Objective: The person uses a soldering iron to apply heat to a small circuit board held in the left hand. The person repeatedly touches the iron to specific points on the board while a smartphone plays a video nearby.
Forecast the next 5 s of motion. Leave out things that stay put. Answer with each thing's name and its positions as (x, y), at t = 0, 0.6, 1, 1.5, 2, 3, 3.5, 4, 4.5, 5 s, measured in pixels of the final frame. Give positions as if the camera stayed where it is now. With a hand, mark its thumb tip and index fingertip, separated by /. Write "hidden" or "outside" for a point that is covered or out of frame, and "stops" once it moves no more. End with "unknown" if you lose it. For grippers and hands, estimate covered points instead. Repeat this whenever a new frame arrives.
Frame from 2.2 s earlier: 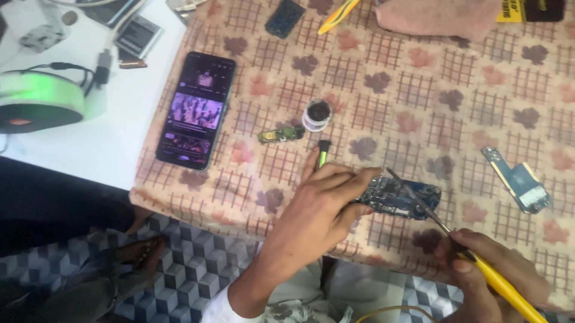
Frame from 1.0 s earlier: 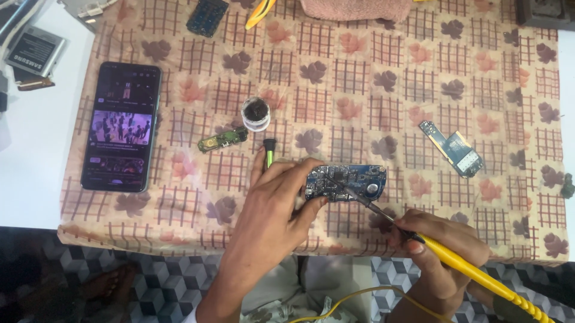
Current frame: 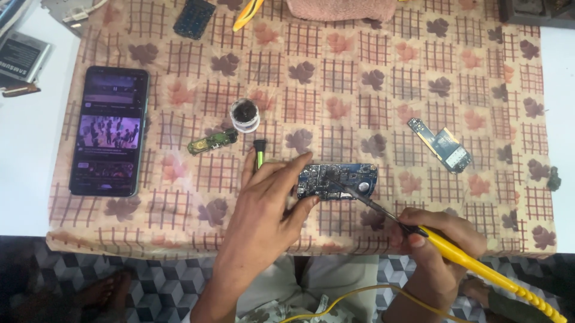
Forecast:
yellow soldering iron: (447, 249) (441, 249) (444, 248) (443, 246) (442, 249) (440, 246) (444, 245) (462, 239) (455, 239) (457, 237)
right hand: (416, 236)/(407, 217) (408, 239)/(403, 216) (415, 240)/(405, 215) (416, 234)/(405, 215) (409, 240)/(403, 218) (406, 247)/(400, 234) (411, 241)/(417, 222) (432, 227)/(423, 214) (423, 228)/(417, 213) (429, 223)/(437, 209)

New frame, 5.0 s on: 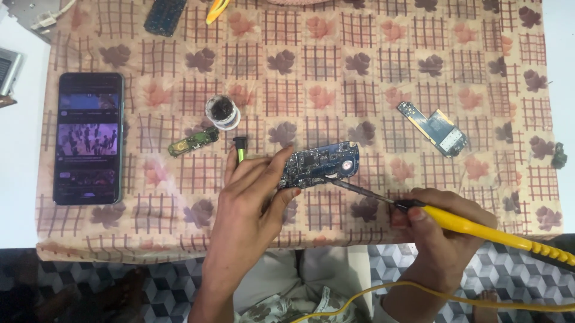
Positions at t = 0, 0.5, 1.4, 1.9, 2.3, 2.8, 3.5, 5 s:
right hand: (418, 208)/(427, 193) (412, 212)/(412, 200) (415, 212)/(418, 202) (405, 213)/(417, 201) (415, 216)/(427, 202) (410, 214)/(409, 197) (421, 216)/(431, 204) (414, 213)/(416, 205)

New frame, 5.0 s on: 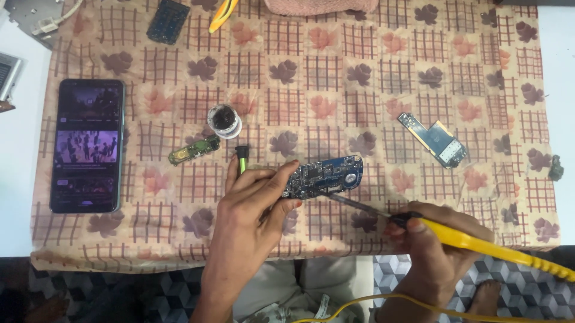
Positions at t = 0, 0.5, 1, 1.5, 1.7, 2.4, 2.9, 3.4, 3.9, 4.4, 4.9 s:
yellow soldering iron: (446, 235) (448, 232) (448, 231) (443, 239) (441, 236) (436, 241) (438, 244) (438, 246) (437, 246) (436, 240) (432, 244)
right hand: (414, 223)/(416, 215) (423, 224)/(426, 217) (423, 219)/(422, 210) (415, 220)/(415, 213) (415, 223)/(433, 214) (410, 225)/(405, 218) (405, 219)/(414, 222) (407, 233)/(414, 234) (406, 236)/(408, 234) (407, 226)/(420, 221) (399, 224)/(400, 215)

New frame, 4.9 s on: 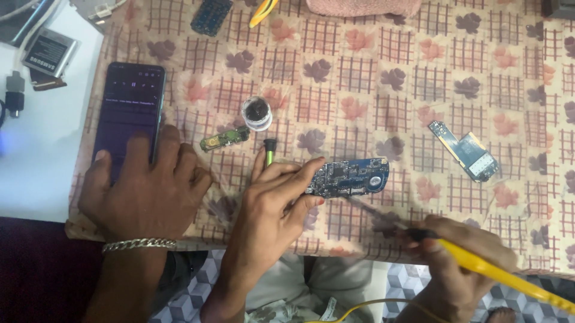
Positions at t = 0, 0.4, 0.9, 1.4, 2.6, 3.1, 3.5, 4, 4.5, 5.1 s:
blue circuit board with round silver component: (349, 178) (349, 178) (349, 177) (349, 179) (347, 178) (345, 180) (311, 193) (282, 188) (311, 191) (350, 164)
yellow soldering iron: (463, 257) (462, 254) (475, 252) (470, 261) (468, 254) (474, 253) (488, 278) (485, 260) (488, 252) (544, 248)
left hand: (316, 201)/(323, 156) (319, 201)/(324, 156) (317, 202)/(321, 158) (319, 204)/(322, 157) (319, 203)/(321, 161) (317, 202)/(316, 161) (288, 213)/(282, 175) (272, 201)/(265, 174) (290, 209)/(284, 167) (323, 188)/(312, 136)
right hand: (427, 233)/(430, 223) (429, 237)/(445, 227) (435, 238)/(443, 233) (430, 242)/(435, 245) (436, 235)/(441, 232) (435, 236)/(427, 218) (455, 264)/(443, 249) (469, 246)/(436, 238) (464, 237)/(435, 228) (511, 221)/(478, 205)

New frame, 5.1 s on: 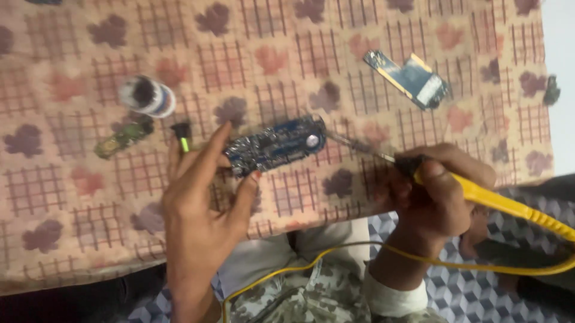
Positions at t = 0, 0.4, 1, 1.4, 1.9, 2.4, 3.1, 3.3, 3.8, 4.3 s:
blue circuit board with round silver component: (276, 146) (286, 162) (290, 163) (291, 164) (289, 164) (278, 171) (294, 165) stops
yellow soldering iron: (467, 188) (445, 208) (437, 210) (437, 211) (436, 214) (414, 211) (446, 206) (436, 210) (436, 211) (443, 212)
left hand: (255, 177)/(226, 127) (267, 193)/(251, 151) (271, 194)/(258, 148) (270, 194)/(260, 152) (263, 191)/(258, 146) (254, 200)/(245, 159) (267, 194)/(262, 150) stops
right hand: (435, 169)/(409, 159) (433, 192)/(401, 188) (402, 193)/(391, 187) (396, 194)/(392, 197) (395, 195)/(390, 194) (378, 196)/(370, 194) (413, 187)/(412, 189) (393, 197)/(398, 199) (402, 198)/(414, 194) (404, 195)/(410, 195)

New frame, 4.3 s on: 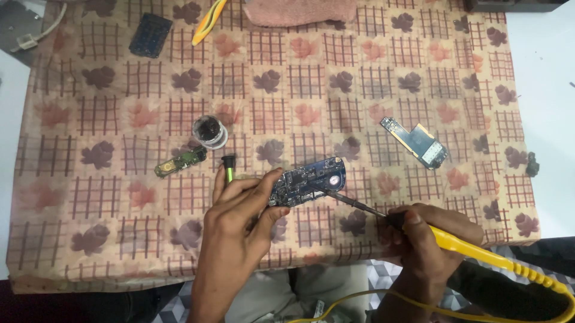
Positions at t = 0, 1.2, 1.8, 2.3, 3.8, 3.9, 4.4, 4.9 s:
yellow soldering iron: (443, 239) (437, 240) (428, 244) (430, 240) (440, 238) (433, 243) (440, 238) (426, 239)
right hand: (407, 220)/(412, 221) (405, 217)/(394, 210) (403, 218)/(399, 215) (406, 214)/(405, 215) (415, 214)/(402, 216) (406, 217)/(396, 217) (420, 220)/(419, 215) (394, 217)/(388, 207)

